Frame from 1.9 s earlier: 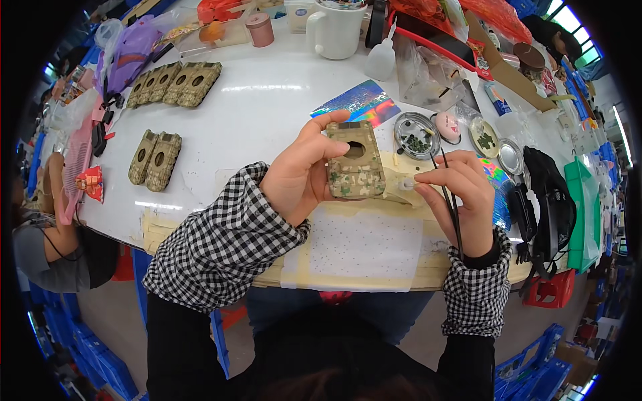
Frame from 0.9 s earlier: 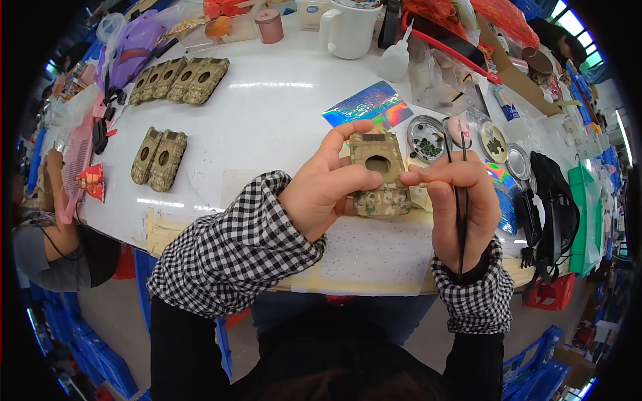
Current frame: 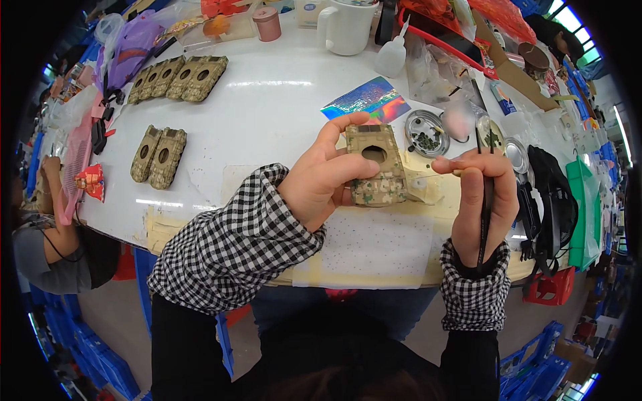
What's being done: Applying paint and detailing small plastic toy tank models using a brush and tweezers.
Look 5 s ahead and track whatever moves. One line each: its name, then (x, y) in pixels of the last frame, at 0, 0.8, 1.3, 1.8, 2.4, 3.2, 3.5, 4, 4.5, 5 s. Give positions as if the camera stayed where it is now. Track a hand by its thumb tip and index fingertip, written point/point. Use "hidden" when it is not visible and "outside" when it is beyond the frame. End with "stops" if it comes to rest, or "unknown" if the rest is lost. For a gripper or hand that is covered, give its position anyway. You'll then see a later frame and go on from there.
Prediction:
camouflage toy tank hull: (376, 165) (370, 160) (366, 154) (366, 153) (368, 153) (380, 166) stops
black tweezers: (487, 198) (462, 259) (443, 263) (441, 256) (440, 257) (470, 214) (461, 213) stops
small needle applicator with tan handle: (447, 173) (423, 184) stops
left hand: (370, 164)/(367, 121) (360, 148)/(362, 115) (354, 140)/(360, 110) (354, 140)/(360, 111) (356, 140)/(362, 111) (370, 165)/(373, 123) (371, 170)/(373, 127) stops
right hand: (453, 167)/(454, 165) (439, 248)/(460, 221) (420, 262)/(414, 251) (417, 251)/(410, 248) (419, 251)/(410, 248) (450, 209)/(429, 191) (441, 204)/(421, 188) (436, 204)/(419, 190) stops

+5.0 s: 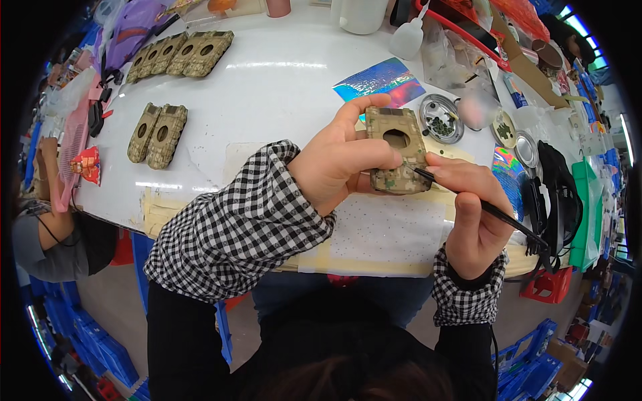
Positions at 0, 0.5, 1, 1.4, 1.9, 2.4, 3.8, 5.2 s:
camouflage toy tank hull: (398, 150) (397, 151) (396, 150) (398, 153) (406, 176) (406, 175) (403, 164) (401, 161)
black tweezers: (480, 204) (479, 208) (440, 265) (435, 266) (455, 254) hidden (482, 228) (491, 186)
left hand: (393, 154)/(390, 109) (392, 156)/(390, 108) (381, 140)/(388, 101) (383, 147)/(389, 97) (414, 173)/(414, 181) (411, 178)/(413, 182) (412, 169)/(414, 171) (408, 165)/(413, 160)
right hand: (453, 193)/(440, 176) (448, 201)/(438, 178) (414, 263)/(422, 237) (417, 262)/(418, 241) (434, 250)/(437, 227) unknown

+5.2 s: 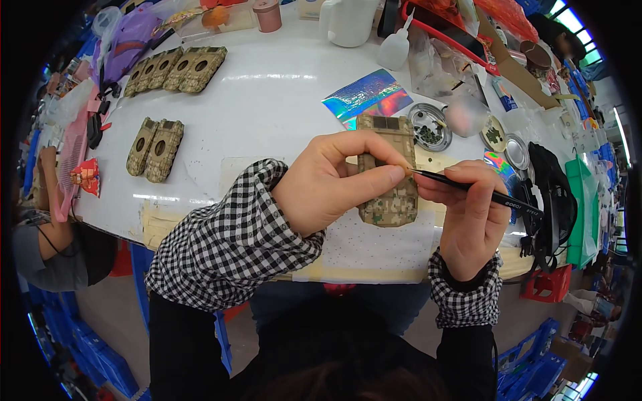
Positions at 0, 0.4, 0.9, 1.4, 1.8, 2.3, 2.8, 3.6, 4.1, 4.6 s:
black tweezers: (475, 190) (476, 191) (490, 213) (497, 195) (485, 199) (483, 205) (468, 248) (451, 257) stops
left hand: (393, 174)/(399, 169) (393, 176)/(401, 169) (374, 151)/(408, 153) (373, 151)/(409, 149) (385, 170)/(409, 151) (385, 176)/(410, 153) (379, 176)/(409, 151) (375, 185)/(409, 156) unknown
right hand: (487, 185)/(447, 169) (487, 185)/(447, 170) (474, 208)/(450, 196) (461, 198)/(444, 182) (438, 204)/(435, 187) (433, 212)/(430, 186) (428, 263)/(425, 211) (414, 252)/(416, 226) stops

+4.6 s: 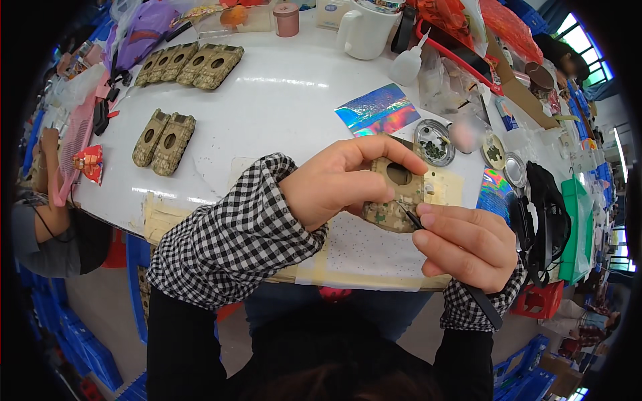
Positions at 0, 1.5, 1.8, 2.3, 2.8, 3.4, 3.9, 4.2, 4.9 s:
black tweezers: (452, 265) (452, 266) (466, 243) (470, 233) (467, 238) (467, 233) (468, 227) (488, 214) (492, 198)
right hand: (418, 260)/(423, 235) (418, 263)/(422, 237) (431, 251)/(431, 222) (433, 231)/(431, 209) (427, 234)/(428, 210) (430, 230)/(430, 208) (436, 222)/(434, 206) (491, 214)/(461, 190) (503, 196)/(472, 175)

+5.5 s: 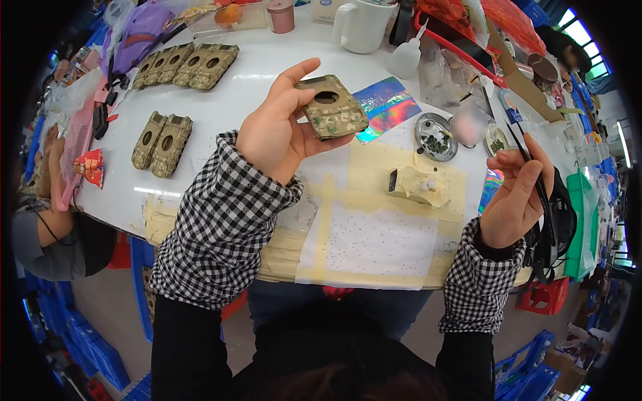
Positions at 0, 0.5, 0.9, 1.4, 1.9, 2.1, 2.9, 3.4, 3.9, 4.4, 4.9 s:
camouflage toy tank hull: (332, 106) (348, 104) (360, 123) (363, 129) (352, 117) (349, 118) (331, 111) (334, 113) (325, 117) (329, 115) (330, 113)
black tweezers: (534, 172) (531, 178) (527, 177) (522, 176) (521, 180) (522, 184) (479, 267) (417, 300) stops
left hand: (305, 85)/(317, 69) (314, 72)/(335, 77) (323, 86)/(353, 92) (330, 90)/(358, 97) (322, 85)/(354, 90) (321, 88)/(353, 94) (309, 89)/(343, 91) (306, 86)/(344, 88) (309, 80)/(349, 81) stops
right hand: (538, 164)/(522, 137) (529, 150)/(515, 138) unknown

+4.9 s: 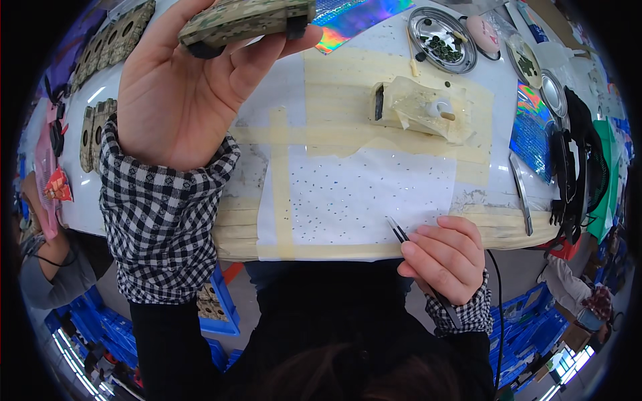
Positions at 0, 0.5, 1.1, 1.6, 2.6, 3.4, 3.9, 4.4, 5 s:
camouflage toy tank hull: (248, 20) (250, 19) (255, 17) (250, 25) (301, 61) (316, 88) (337, 104) (340, 102) (332, 97)
black tweezers: (424, 271) (424, 270) (429, 275) (432, 272) (505, 178) (577, 216) (522, 181) (512, 176) (552, 186)
small needle applicator with tan handle: (447, 115) (447, 115) (447, 115) (447, 115) (447, 115) (498, 111) (429, 113) (415, 116) (480, 114)
left hand: outside outside outside outside (257, 20)/(289, 5) (284, 42)/(323, 21) (298, 64)/(336, 39) (304, 63)/(338, 39) (297, 59)/(331, 35)
right hand: (397, 263)/(405, 247) (396, 261)/(404, 242) (394, 269)/(405, 248) (397, 265)/(406, 241) (472, 132)/(488, 108) (544, 141)/(535, 100) (471, 116)/(462, 100) (448, 106)/(449, 104) (536, 119)/(520, 116)

